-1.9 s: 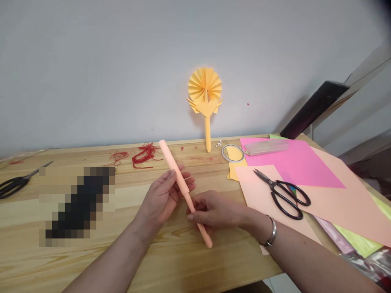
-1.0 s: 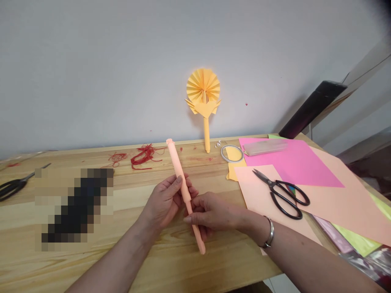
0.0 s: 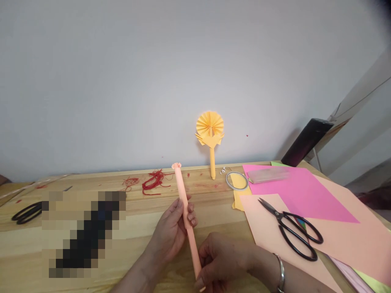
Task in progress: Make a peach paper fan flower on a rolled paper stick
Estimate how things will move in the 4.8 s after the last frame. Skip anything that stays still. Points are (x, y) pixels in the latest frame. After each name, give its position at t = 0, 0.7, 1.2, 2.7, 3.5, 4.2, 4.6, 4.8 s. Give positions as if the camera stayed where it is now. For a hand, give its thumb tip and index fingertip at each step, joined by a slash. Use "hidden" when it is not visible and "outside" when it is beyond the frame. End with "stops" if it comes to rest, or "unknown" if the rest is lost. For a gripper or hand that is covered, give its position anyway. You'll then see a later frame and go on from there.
peach paper fan flower on a rolled stick: (186, 218) (188, 216) (190, 206) (191, 192) (191, 194) (217, 209) stops
left hand: (186, 201)/(190, 197) (189, 204)/(192, 202) (192, 206)/(196, 206) (196, 207)/(199, 208) (196, 208)/(199, 210) (219, 244)/(219, 241) stops
right hand: (201, 292)/(207, 289) (197, 281)/(203, 281) (195, 259)/(201, 261) (200, 239)/(204, 231) (210, 203)/(211, 217) (217, 196)/(217, 204) (217, 198)/(217, 205) (224, 190)/(222, 203)

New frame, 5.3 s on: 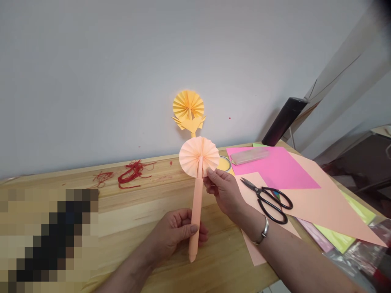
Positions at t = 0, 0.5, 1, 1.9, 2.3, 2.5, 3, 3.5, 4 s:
peach paper fan flower on a rolled stick: (198, 195) (196, 194) (190, 189) (166, 187) (167, 174) (169, 174) (178, 175) (181, 171) (182, 172)
left hand: (201, 226)/(202, 224) (199, 224)/(201, 223) (196, 216)/(199, 217) (155, 177)/(169, 176) (165, 157)/(170, 160) (168, 159)/(173, 152) (178, 163)/(184, 157) (183, 166)/(188, 156) (185, 167)/(189, 154)
right hand: (208, 170)/(207, 179) (209, 168)/(205, 178) (207, 172)/(214, 171) (160, 189)/(155, 193) (165, 171)/(172, 184) (183, 152)/(178, 158) (186, 154)/(184, 152) (189, 156)/(188, 168) (191, 157)/(193, 172)

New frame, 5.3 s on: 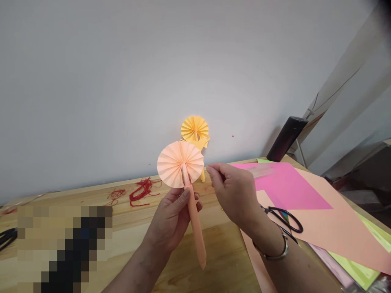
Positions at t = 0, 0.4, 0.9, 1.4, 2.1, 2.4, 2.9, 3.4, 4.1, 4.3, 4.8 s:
peach paper fan flower on a rolled stick: (191, 201) (191, 201) (192, 203) (193, 203) (192, 201) (193, 199) (193, 200) (192, 200) (182, 193) stops
left hand: (191, 188)/(193, 186) (188, 188)/(194, 186) (191, 189)/(197, 185) (192, 188)/(198, 183) (191, 187)/(196, 182) (193, 188)/(196, 180) (194, 189)/(196, 181) (191, 187)/(193, 183) (181, 182)/(182, 179) (183, 181)/(183, 175) (185, 182)/(186, 182)
right hand: (212, 169)/(208, 177) (204, 176)/(201, 179) (203, 178)/(204, 188) (203, 179)/(204, 189) (199, 179)/(202, 190) (199, 179)/(201, 190) (198, 181)/(202, 192) (214, 165)/(209, 163) (184, 200)/(196, 209) (183, 198)/(185, 203) (183, 194)/(181, 201)

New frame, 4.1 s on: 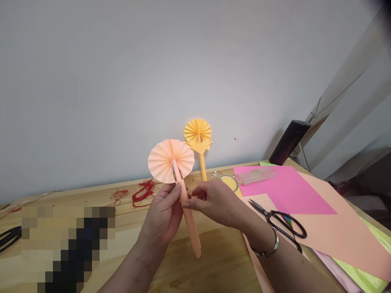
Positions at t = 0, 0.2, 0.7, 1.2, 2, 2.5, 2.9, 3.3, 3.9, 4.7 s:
left hand: (182, 183)/(184, 181) (185, 183)/(185, 177) (187, 184)/(188, 184) (179, 183)/(172, 179) (176, 184)/(175, 182) (174, 185)/(174, 182) (176, 185)/(173, 181) (174, 179)/(177, 183) (174, 178)/(175, 185) (173, 182)/(175, 183)
right hand: (186, 202)/(197, 211) (184, 200)/(186, 205) (184, 196)/(182, 203) (185, 193)/(187, 200) (180, 194)/(184, 204) (181, 196)/(183, 202) (183, 193)/(183, 198) (185, 194)/(184, 197) stops

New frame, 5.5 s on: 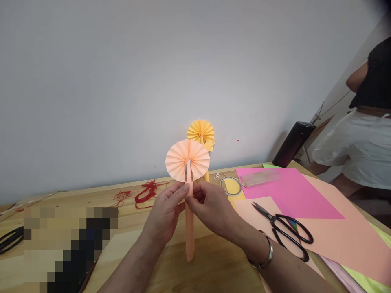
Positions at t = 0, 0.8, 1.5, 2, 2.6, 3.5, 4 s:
peach paper fan flower on a rolled stick: (189, 196) (177, 193) (183, 216) (198, 241) (201, 258) (195, 264) (196, 265)
left hand: (189, 185)/(196, 184) (176, 181)/(180, 179) (184, 198)/(185, 195) (201, 223)/(202, 219) (186, 199)/(196, 199) (188, 206)/(189, 206) (191, 210)/(193, 207)
right hand: (189, 194)/(188, 198) (179, 222)/(191, 227) (198, 277)/(205, 274) (214, 195)/(209, 200) (207, 199)/(209, 205) (198, 204)/(202, 210) (198, 203)/(199, 209)

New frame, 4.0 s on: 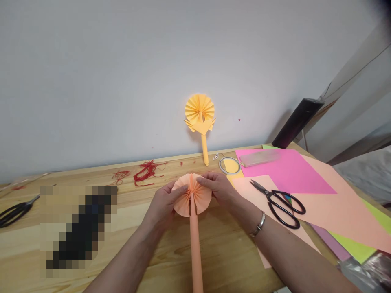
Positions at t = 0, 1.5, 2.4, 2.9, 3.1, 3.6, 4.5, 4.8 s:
left hand: (189, 185)/(191, 183) (189, 179)/(188, 180) (195, 185)/(194, 177) (195, 184)/(193, 178) (194, 182)/(193, 177) (196, 184)/(195, 177) (196, 180)/(196, 176) (196, 180)/(196, 176)
right hand: (197, 178)/(197, 185) (199, 180)/(202, 184) (195, 185)/(191, 184) stops

